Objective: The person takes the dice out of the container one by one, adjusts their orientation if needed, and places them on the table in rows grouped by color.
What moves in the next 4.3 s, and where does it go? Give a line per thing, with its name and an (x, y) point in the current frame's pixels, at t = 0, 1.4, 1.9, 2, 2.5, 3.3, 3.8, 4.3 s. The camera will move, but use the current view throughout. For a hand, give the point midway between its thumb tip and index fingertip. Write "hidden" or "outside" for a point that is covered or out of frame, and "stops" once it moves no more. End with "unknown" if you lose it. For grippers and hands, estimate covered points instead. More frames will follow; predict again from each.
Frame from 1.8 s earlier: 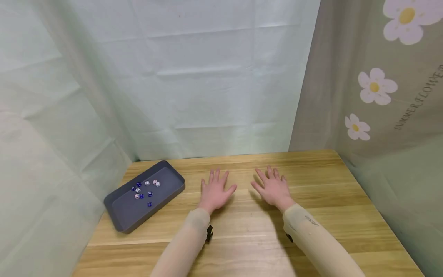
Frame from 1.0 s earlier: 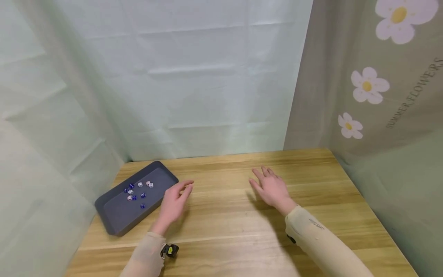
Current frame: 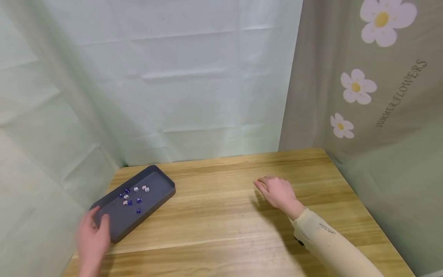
dark gray rectangular tray: (132, 202) (133, 203) (133, 203) (134, 203) (148, 198) (189, 190) (211, 186) (222, 183)
blue die: (139, 200) (139, 200) (139, 201) (140, 201) (153, 197) (191, 191) (211, 188) (223, 185)
blue die: (138, 211) (138, 211) (138, 212) (139, 212) (150, 208) (186, 201) (205, 198) (217, 194)
left hand: (91, 212) (85, 225) (84, 226) (84, 225) (100, 216) (145, 196) (170, 188) (183, 181)

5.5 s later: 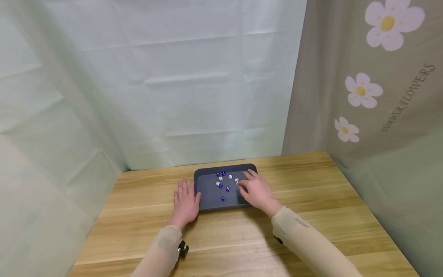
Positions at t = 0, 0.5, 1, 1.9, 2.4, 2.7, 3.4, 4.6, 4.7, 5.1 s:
blue die: (228, 189) (228, 189) (228, 189) (228, 188) (228, 187) (229, 187) (237, 181) (268, 173) stops
right hand: (231, 187) (223, 190) stops

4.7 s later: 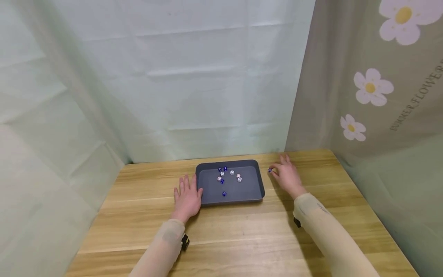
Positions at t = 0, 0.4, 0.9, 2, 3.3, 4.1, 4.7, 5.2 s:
right hand: (263, 171) (261, 172) (259, 172) (260, 172) (260, 171) (249, 170) (236, 179) (224, 189)

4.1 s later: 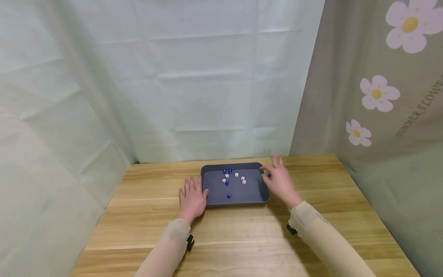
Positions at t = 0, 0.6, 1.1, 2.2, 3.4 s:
right hand: (254, 173) (241, 181) (228, 191) (222, 198) (222, 197)

